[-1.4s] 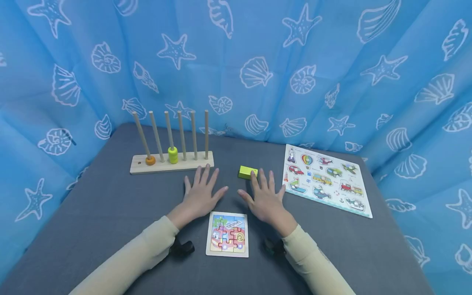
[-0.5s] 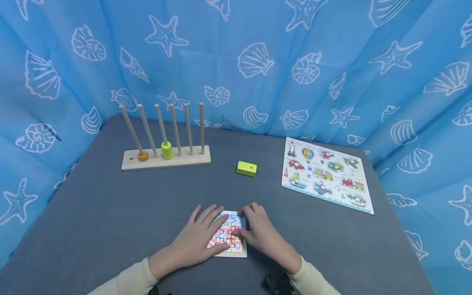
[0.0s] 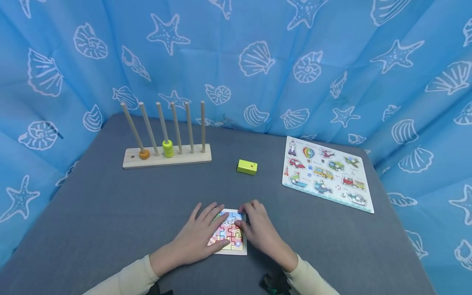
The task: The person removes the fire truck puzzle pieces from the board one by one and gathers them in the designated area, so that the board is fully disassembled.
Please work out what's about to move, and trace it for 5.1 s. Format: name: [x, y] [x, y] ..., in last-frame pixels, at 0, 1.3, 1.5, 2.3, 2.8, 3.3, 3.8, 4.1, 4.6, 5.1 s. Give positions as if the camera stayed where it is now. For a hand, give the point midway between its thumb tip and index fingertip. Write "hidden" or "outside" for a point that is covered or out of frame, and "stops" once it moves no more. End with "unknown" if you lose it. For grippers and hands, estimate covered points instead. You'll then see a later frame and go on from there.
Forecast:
blue sky corner puzzle piece: [237, 219] [237, 218] [237, 217] [280, 208] [284, 211] stops
right hand: [242, 219] [241, 214] [242, 214] [285, 203] [289, 206] [289, 208] [275, 211] [246, 225] stops

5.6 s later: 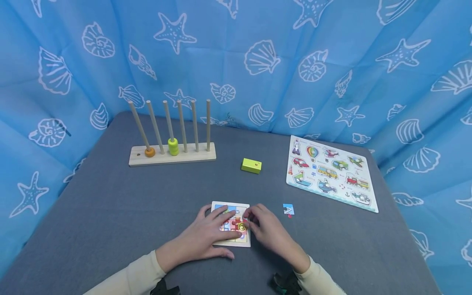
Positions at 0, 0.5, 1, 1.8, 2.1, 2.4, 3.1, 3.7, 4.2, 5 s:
red puzzle piece with yellow hose: [240, 225] [240, 225] [241, 225] [241, 224] [245, 218] [265, 219] [292, 226] [291, 225] [291, 225] hidden
right hand: [250, 221] [248, 219] [249, 219] [250, 218] [255, 213] [274, 215] [299, 221] [300, 223] [299, 225] [276, 227]

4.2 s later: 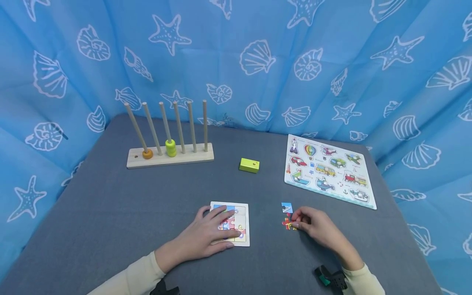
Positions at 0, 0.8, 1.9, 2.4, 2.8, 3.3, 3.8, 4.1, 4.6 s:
corner puzzle piece with wheel: [241, 237] [241, 237] [241, 237] [238, 230] [238, 229] [238, 229] [264, 231] [285, 238] [294, 244]
left hand: [241, 239] [240, 233] [236, 222] stops
right hand: [298, 223] [274, 226] [245, 228] [246, 228] [246, 228] [247, 227] [273, 228] [294, 234] [302, 240]

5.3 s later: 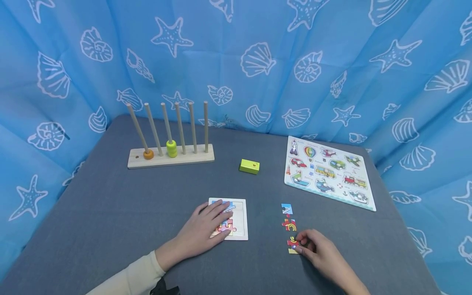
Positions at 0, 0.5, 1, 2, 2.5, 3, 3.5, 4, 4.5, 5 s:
blue puzzle piece with green tab: [231, 206] [231, 206] [231, 206] [231, 206] [228, 207] [228, 205] [226, 205] [238, 203] [269, 207] [270, 207]
right hand: [300, 244] [299, 247] [301, 244] [238, 210] [237, 210] [237, 206] [237, 204] [249, 200] [278, 204] [282, 203]

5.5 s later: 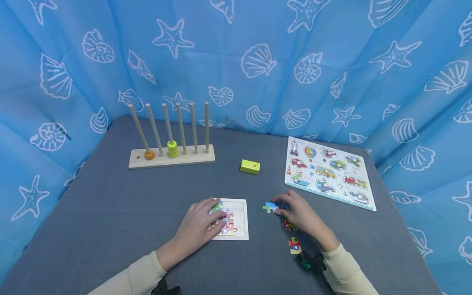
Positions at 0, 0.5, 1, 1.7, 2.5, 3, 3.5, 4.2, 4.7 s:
red and blue center puzzle piece: [229, 219] [229, 219] [229, 219] [229, 219] [228, 217] [229, 218] [263, 217] [274, 222] [274, 223]
left hand: [231, 220] [227, 212] stops
right hand: [278, 207] [280, 204] [262, 206] [235, 219] [236, 215] [237, 213] [271, 212] [282, 217] [281, 224]

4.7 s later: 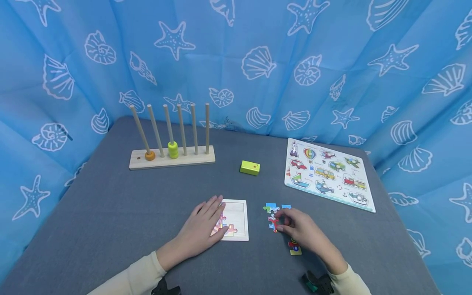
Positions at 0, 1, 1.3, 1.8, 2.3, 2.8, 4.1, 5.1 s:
red edge puzzle piece with wheel: [230, 231] [230, 231] [230, 231] [226, 231] [226, 231] [226, 231] [277, 247] [277, 246]
right hand: [280, 224] [246, 226] [235, 230] [235, 230] [235, 228] [237, 227] [286, 242] [283, 245]

